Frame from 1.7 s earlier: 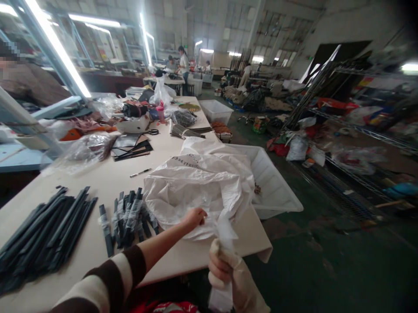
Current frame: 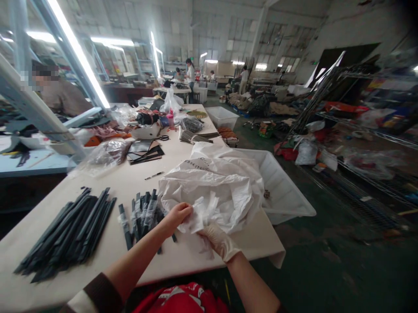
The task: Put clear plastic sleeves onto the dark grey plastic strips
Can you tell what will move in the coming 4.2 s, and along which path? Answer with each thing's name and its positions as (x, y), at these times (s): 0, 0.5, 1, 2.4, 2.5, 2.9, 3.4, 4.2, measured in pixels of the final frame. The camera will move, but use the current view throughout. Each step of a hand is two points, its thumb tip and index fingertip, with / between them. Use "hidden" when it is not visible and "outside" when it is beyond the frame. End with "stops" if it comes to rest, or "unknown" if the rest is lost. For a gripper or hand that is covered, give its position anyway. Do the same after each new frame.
bunch of clear plastic sleeves: (206, 222) (202, 227) (215, 248) (231, 236) (235, 236) (199, 234) (148, 250) (167, 243)
left hand: (194, 208)/(192, 214) (189, 200)/(189, 209) (202, 220)/(199, 222) (207, 198)/(210, 201) (207, 198)/(210, 201) (192, 221)/(192, 210) (149, 217)/(149, 212) (135, 208)/(139, 203)
right hand: (192, 226)/(190, 223) (192, 228)/(189, 226) (212, 244)/(210, 255) (241, 248)/(238, 254) (245, 248)/(243, 254) (198, 223)/(197, 225) (123, 271)/(126, 268) (167, 228)/(165, 241)

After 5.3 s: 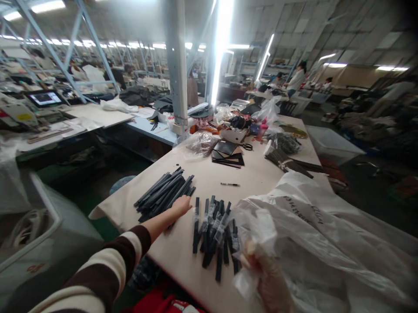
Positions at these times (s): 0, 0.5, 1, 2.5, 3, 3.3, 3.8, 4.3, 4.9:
bunch of clear plastic sleeves: (252, 252) (238, 236) (235, 239) (245, 271) (235, 249) (234, 250) (233, 251) (246, 284) (253, 277)
bunch of dark grey plastic strips: (185, 193) (183, 192) (190, 246) (204, 254) (210, 242) (206, 232) (219, 226) (225, 246) (219, 272)
left hand: (198, 208)/(198, 205) (191, 194)/(189, 193) (193, 231)/(194, 235) (217, 255)/(210, 259) (219, 244)/(212, 250) (218, 224)/(213, 230) (229, 230)/(224, 233) (243, 245)/(232, 243) (225, 263)/(221, 268)
right hand: (254, 247)/(256, 264) (241, 227)/(242, 237) (232, 227)/(231, 233) (238, 245)/(235, 254) (234, 225)/(225, 230) unknown

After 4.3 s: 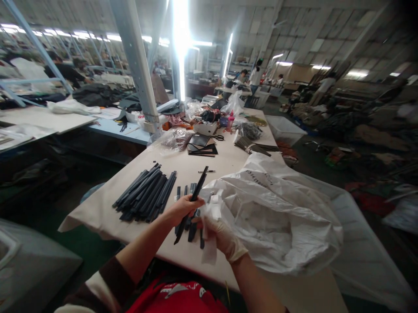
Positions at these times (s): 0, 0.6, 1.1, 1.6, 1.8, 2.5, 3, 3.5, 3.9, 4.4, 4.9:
bunch of clear plastic sleeves: (210, 226) (216, 222) (208, 223) (197, 239) (207, 222) (205, 215) (201, 212) (206, 227) (210, 231) (206, 243) (222, 223)
bunch of dark grey plastic strips: (192, 203) (188, 220) (183, 227) (178, 220) (179, 225) (177, 212) (192, 197) (197, 199) (197, 200) (196, 204) (198, 235)
left hand: (206, 201)/(200, 204) (194, 215)/(193, 222) (193, 227)/(188, 232) (184, 223)/(181, 226) (188, 224)/(182, 231) (182, 206)/(183, 210) (200, 196)/(199, 201) (206, 198)/(204, 204) (204, 200)/(202, 206) (206, 204)/(203, 210) (200, 238)/(201, 249)
right hand: (206, 217)/(201, 218) (219, 205)/(217, 212) (207, 206)/(207, 214) (195, 214)/(196, 224) (208, 204)/(206, 209) (203, 201)/(198, 207) (198, 205)/(197, 206) (209, 213)/(200, 211) (209, 222)/(201, 219) (199, 235)/(200, 241) (227, 202)/(226, 212)

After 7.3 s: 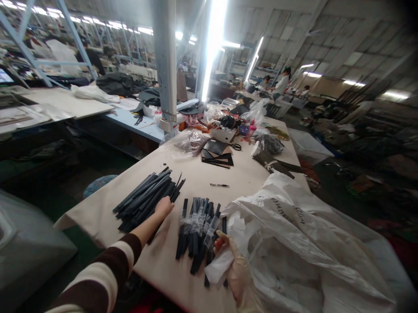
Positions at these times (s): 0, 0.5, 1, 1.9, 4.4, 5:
bunch of clear plastic sleeves: hidden (217, 271) (225, 280) (243, 300) (250, 278) (258, 280)
bunch of dark grey plastic strips: (168, 202) (176, 264) (212, 273) (220, 300) (211, 277) (214, 292)
left hand: (174, 202)/(172, 201) (189, 251)/(188, 250) (229, 282)/(221, 281) outside/(229, 305) (216, 281)/(214, 287) outside/(216, 307)

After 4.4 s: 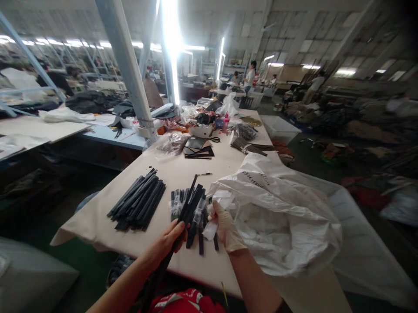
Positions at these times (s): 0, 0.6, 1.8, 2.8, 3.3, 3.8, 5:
bunch of clear plastic sleeves: (213, 219) (218, 218) (200, 222) (196, 214) (190, 232) (207, 232) (211, 226)
bunch of dark grey plastic strips: (183, 222) (186, 230) (174, 224) (166, 209) (176, 218) (177, 225) (174, 239)
left hand: (185, 221)/(187, 230) (192, 239)/(189, 240) (185, 224)/(180, 229) (177, 207)/(176, 212) (186, 221)/(184, 221) (188, 228)/(184, 233) (173, 247)/(170, 255)
right hand: (213, 202)/(214, 209) (218, 198)/(217, 201) (198, 204)/(200, 212) (198, 200)/(194, 203) (189, 215)/(186, 216) (205, 211)/(206, 222) (209, 204)/(211, 211)

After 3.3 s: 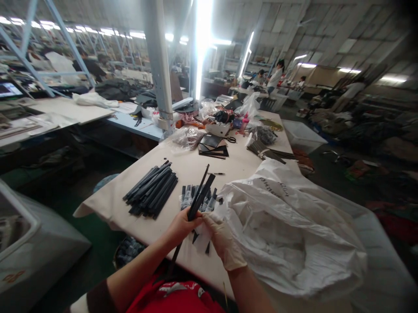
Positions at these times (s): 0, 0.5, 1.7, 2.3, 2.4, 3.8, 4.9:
bunch of clear plastic sleeves: (206, 230) (224, 234) (229, 229) (235, 225) (235, 224) (220, 234) (211, 204)
bunch of dark grey plastic strips: (192, 214) (195, 222) (191, 235) (199, 233) (199, 232) (190, 222) (180, 211)
left hand: (202, 218)/(199, 218) (207, 227)/(201, 231) (189, 243)/(185, 250) (195, 244)/(191, 250) (195, 243)/(191, 248) (200, 225)/(197, 221) (190, 208)/(188, 215)
right hand: (207, 214)/(202, 213) (226, 213)/(223, 224) (230, 206)/(229, 213) (235, 208)/(235, 212) (235, 208)/(234, 213) (202, 229)/(200, 231) (206, 204)/(199, 207)

